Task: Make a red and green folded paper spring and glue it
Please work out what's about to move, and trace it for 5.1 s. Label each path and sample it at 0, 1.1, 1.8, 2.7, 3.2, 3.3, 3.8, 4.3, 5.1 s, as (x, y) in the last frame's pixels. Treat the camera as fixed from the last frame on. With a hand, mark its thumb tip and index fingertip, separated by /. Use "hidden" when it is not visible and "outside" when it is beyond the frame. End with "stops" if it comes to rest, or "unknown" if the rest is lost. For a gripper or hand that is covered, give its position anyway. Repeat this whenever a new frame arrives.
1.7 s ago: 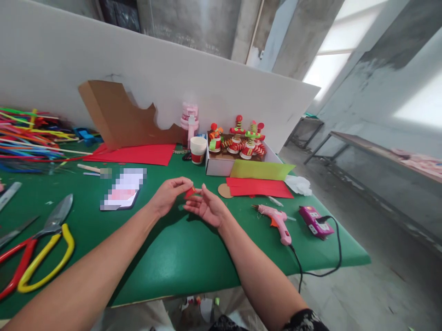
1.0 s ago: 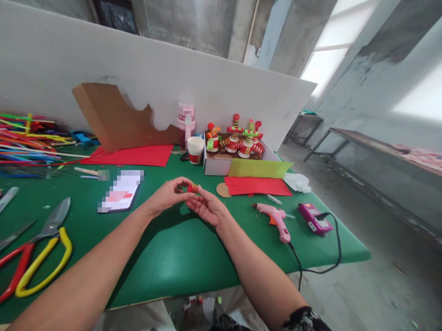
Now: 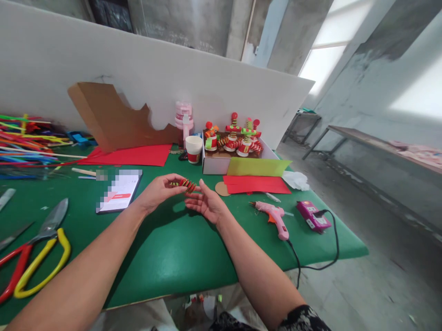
red and green folded paper spring: (188, 185) (188, 185) (201, 195) (191, 188) (191, 193) (189, 192) (189, 192) (190, 185) (190, 191)
left hand: (190, 187)/(187, 183) (185, 188)/(184, 181) (165, 166)/(166, 172) (188, 188)/(188, 181) (189, 187)/(190, 185) (188, 186)/(189, 185) (189, 188)/(189, 186) (185, 180)/(184, 178) (191, 197)/(194, 185)
right hand: (198, 179)/(190, 188) (195, 187)/(197, 183) (195, 200)/(195, 183) (188, 195)/(191, 188) (190, 193)/(190, 192) (189, 195)/(190, 191) (188, 195)/(190, 191) (196, 179)/(190, 188) (194, 186)/(190, 194)

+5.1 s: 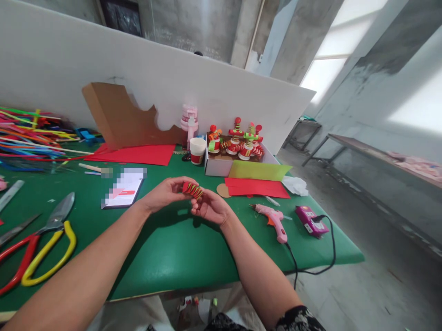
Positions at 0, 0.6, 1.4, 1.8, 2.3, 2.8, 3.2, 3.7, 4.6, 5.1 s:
pink hot glue gun: (274, 217) (274, 217) (274, 217) (274, 217) (274, 217) (273, 218) (253, 209) (234, 203) (226, 201) (226, 201)
right hand: (197, 186)/(193, 194) (198, 183)/(194, 190) (196, 183)/(193, 190) (198, 182)/(194, 188) (284, 209)/(274, 213) (276, 226)/(278, 229) (251, 214)/(246, 220) (227, 209)/(228, 211) (220, 209)/(221, 210) (222, 210)/(219, 209)

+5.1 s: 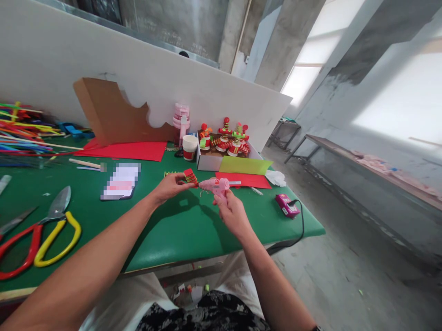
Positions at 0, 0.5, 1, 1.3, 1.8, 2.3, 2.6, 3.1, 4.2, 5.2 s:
pink hot glue gun: (218, 188) (218, 187) (217, 187) (218, 187) (219, 188) (229, 191) (246, 195) (259, 200) stops
right hand: (215, 196)/(212, 195) (216, 195)/(214, 200) (215, 195)/(212, 196) (215, 195)/(213, 198) (216, 196)/(215, 201) (227, 192)/(224, 199) (242, 198)/(240, 204) (258, 203)/(262, 211) (193, 178)/(191, 182) (194, 178)/(196, 186)

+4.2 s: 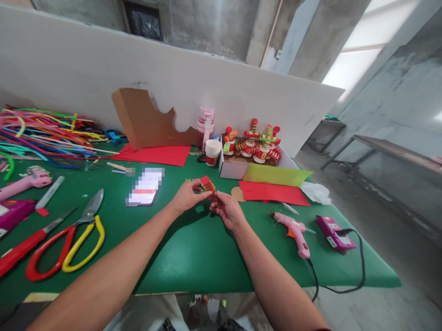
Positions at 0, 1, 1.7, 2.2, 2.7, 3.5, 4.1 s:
left hand: (212, 192)/(212, 188) (216, 199)/(213, 195) (216, 198)/(215, 192) (216, 200)/(213, 194) (210, 189)/(210, 186) (212, 200)/(214, 194) (212, 200)/(214, 194)

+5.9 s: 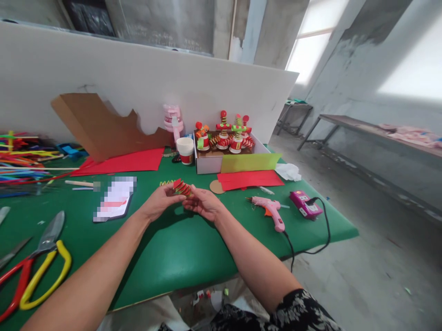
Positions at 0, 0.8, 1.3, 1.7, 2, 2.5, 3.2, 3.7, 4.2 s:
red and green folded paper spring: (182, 188) (184, 189) (186, 190) (187, 192) (187, 192) (186, 200) (192, 189) (184, 189) (187, 186)
left hand: (189, 197)/(189, 188) (189, 196)/(187, 191) (192, 198)/(189, 192) (192, 198)/(189, 194) (191, 199)/(190, 192) (182, 187)/(186, 188) (187, 190)/(187, 179) (188, 191)/(187, 187) (184, 187)/(185, 181)
right hand: (189, 185)/(184, 192) (186, 194)/(190, 196) (185, 194)/(191, 198) (185, 195)/(190, 199) (187, 195)/(192, 199) (182, 199)/(188, 200) (191, 189)/(196, 193) (184, 187)/(187, 186) (183, 194)/(187, 186)

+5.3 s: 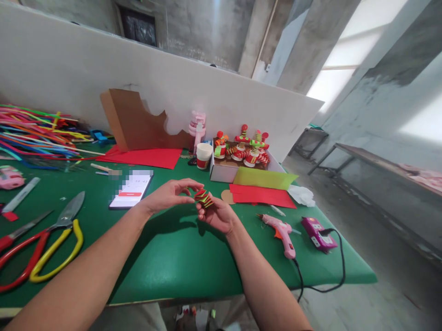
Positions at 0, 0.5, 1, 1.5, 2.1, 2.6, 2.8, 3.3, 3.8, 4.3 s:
pink hot glue gun: (281, 228) (281, 228) (281, 228) (281, 228) (281, 228) (281, 228) (282, 232) (267, 214) (238, 204) (234, 204)
right hand: (204, 189)/(197, 198) (209, 186)/(193, 198) (201, 197)/(196, 199) (202, 196)/(199, 198) (226, 199)/(222, 199) (299, 247)/(301, 253) (284, 243)/(293, 255) (261, 230)/(259, 232) (228, 216)/(227, 213) (227, 217)/(224, 216)

